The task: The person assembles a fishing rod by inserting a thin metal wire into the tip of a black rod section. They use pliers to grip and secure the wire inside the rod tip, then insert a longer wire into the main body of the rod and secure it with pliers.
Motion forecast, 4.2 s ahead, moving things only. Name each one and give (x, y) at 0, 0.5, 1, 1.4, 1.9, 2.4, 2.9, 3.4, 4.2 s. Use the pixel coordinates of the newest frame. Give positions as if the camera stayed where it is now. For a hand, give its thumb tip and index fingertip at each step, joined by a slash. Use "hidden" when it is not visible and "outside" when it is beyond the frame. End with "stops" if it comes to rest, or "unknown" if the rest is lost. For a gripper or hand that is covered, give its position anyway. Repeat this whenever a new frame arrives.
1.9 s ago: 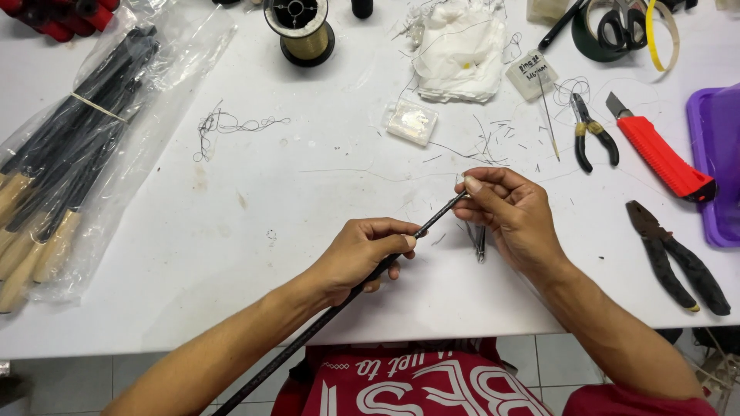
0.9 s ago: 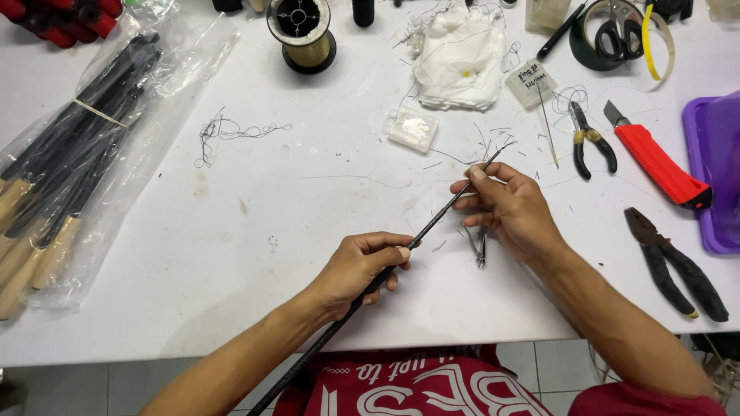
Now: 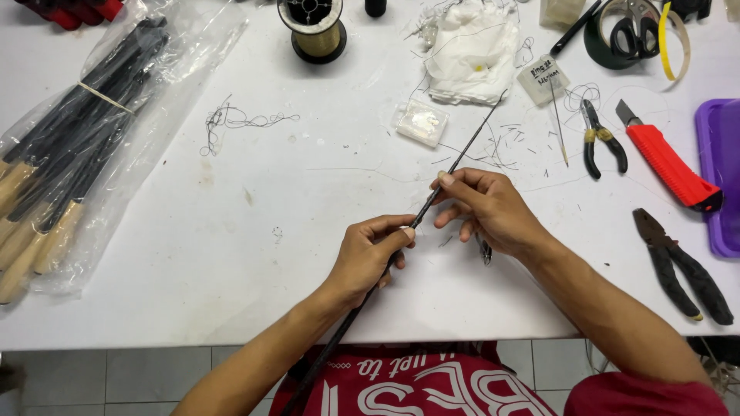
black telescopic fishing rod: (395, 254) (391, 233) (385, 226) (375, 238) (387, 269) (392, 270) (390, 265) (375, 251) (329, 238)
silver nail clipper: (484, 248) (484, 248) (484, 248) (484, 248) (484, 248) (484, 248) (484, 248) (484, 248) (383, 155)
left hand: (412, 232)/(417, 221) (392, 196)/(410, 196) (384, 190)/(401, 192) (379, 180)/(395, 189) (399, 200)/(401, 211) (399, 206)/(404, 216) (410, 211)/(411, 221) (389, 203)/(399, 213) (331, 192)/(345, 198)
right hand: (443, 175)/(434, 190) (423, 144)/(419, 161) (410, 138)/(410, 155) (402, 148)/(403, 166) (415, 188)/(414, 207) (420, 189)/(417, 208) (415, 189)/(411, 207) (481, 229)/(494, 214) (382, 159)/(392, 133)

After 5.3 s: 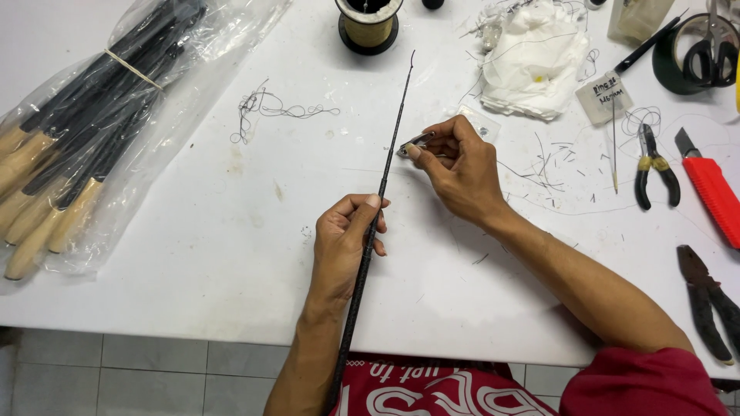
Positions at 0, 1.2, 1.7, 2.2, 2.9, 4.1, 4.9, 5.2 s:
black telescopic fishing rod: (368, 245) (380, 245) (402, 250) (403, 250) (403, 252) (448, 265) stops
silver nail clipper: (416, 143) (503, 116) (511, 128) (510, 131) (509, 132) (516, 237) stops
left hand: (376, 198)/(388, 205) (390, 201)/(400, 208) (419, 205)/(429, 202) (420, 206)/(428, 202) (419, 207)/(427, 204) (469, 231)/(481, 226) stops
right hand: (409, 149)/(424, 135) (500, 124)/(518, 109) (512, 134)/(525, 122) (509, 136)/(519, 125) (510, 137)/(521, 128) (503, 247)/(529, 232) stops

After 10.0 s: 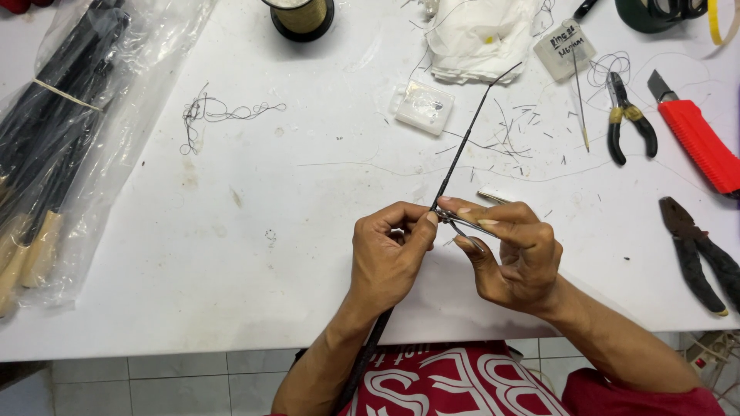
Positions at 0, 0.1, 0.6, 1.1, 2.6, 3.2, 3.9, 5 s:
black telescopic fishing rod: (410, 255) (411, 256) (411, 256) (410, 256) (412, 256) (411, 259) (408, 259) (394, 266)
silver nail clipper: (467, 223) (467, 223) (467, 224) (474, 221) (472, 221) (488, 212) (497, 216) hidden
left hand: (433, 218)/(440, 221) (434, 218)/(440, 222) (431, 218)/(440, 221) (432, 217)/(441, 220) (432, 217)/(441, 221) (433, 219)/(442, 217) (429, 222)/(442, 211) (404, 190)/(419, 212)
right hand: (459, 236)/(482, 223) (459, 236)/(482, 223) (458, 235)/(481, 222) (465, 235)/(495, 218) (466, 234)/(492, 216) (481, 228)/(514, 204) (502, 180)/(488, 167) (434, 158)/(435, 173)

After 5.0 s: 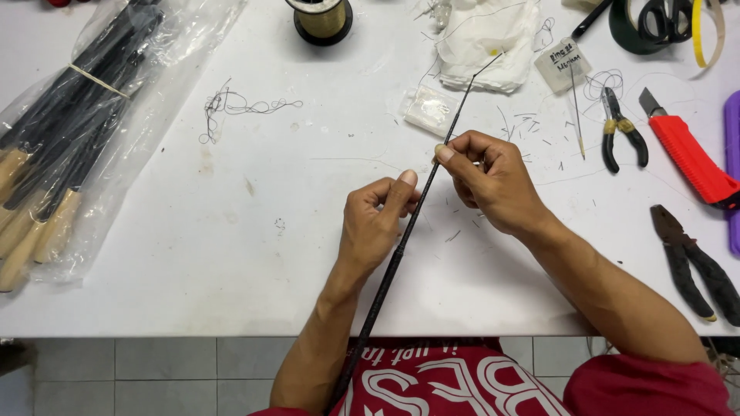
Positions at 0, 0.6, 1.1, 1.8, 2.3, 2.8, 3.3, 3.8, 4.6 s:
black telescopic fishing rod: (399, 251) (326, 221) (306, 207) (305, 206) (305, 208) (305, 207) (304, 208) (322, 209) (370, 208)
silver nail clipper: hidden (413, 163) (365, 115) (363, 112) (359, 116) (357, 114) (357, 115) (414, 91) (463, 104)
left hand: (413, 174)/(425, 199) (330, 152)/(341, 149) (309, 140)/(321, 139) (308, 140)/(320, 139) (309, 141)/(321, 140) (309, 141)/(321, 140) (308, 142)/(320, 140) (329, 141)/(340, 141) (394, 140)/(402, 141)
right hand: (442, 149)/(441, 164) (404, 165)/(395, 160) (363, 124)/(372, 98) (358, 125)/(369, 106) (355, 123)/(368, 108) (355, 122)/(367, 106) (354, 121)/(365, 108) (414, 100)/(427, 82) (463, 110)/(477, 98)

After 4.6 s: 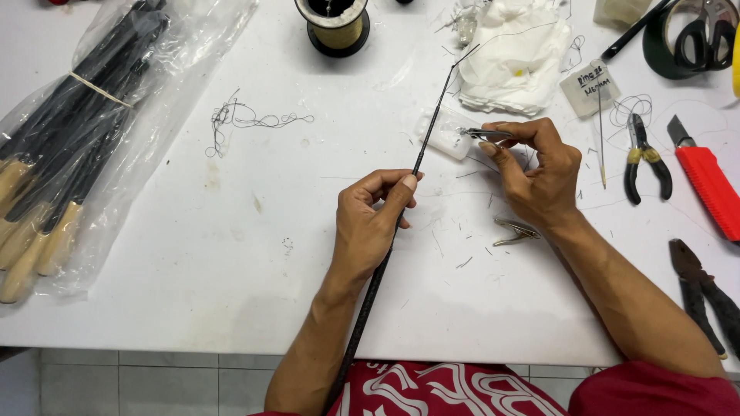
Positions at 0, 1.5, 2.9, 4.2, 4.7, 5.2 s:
black telescopic fishing rod: (386, 246) (403, 261) (421, 281) stops
silver nail clipper: (487, 135) (509, 197) (500, 229) stops
left hand: (415, 178)/(422, 175) (433, 198)/(440, 204) (458, 222)/(465, 217) (462, 223)/(467, 221) stops
right hand: (486, 141)/(502, 130) (504, 212)/(535, 199) (497, 242)/(523, 226) (489, 242)/(516, 233) stops

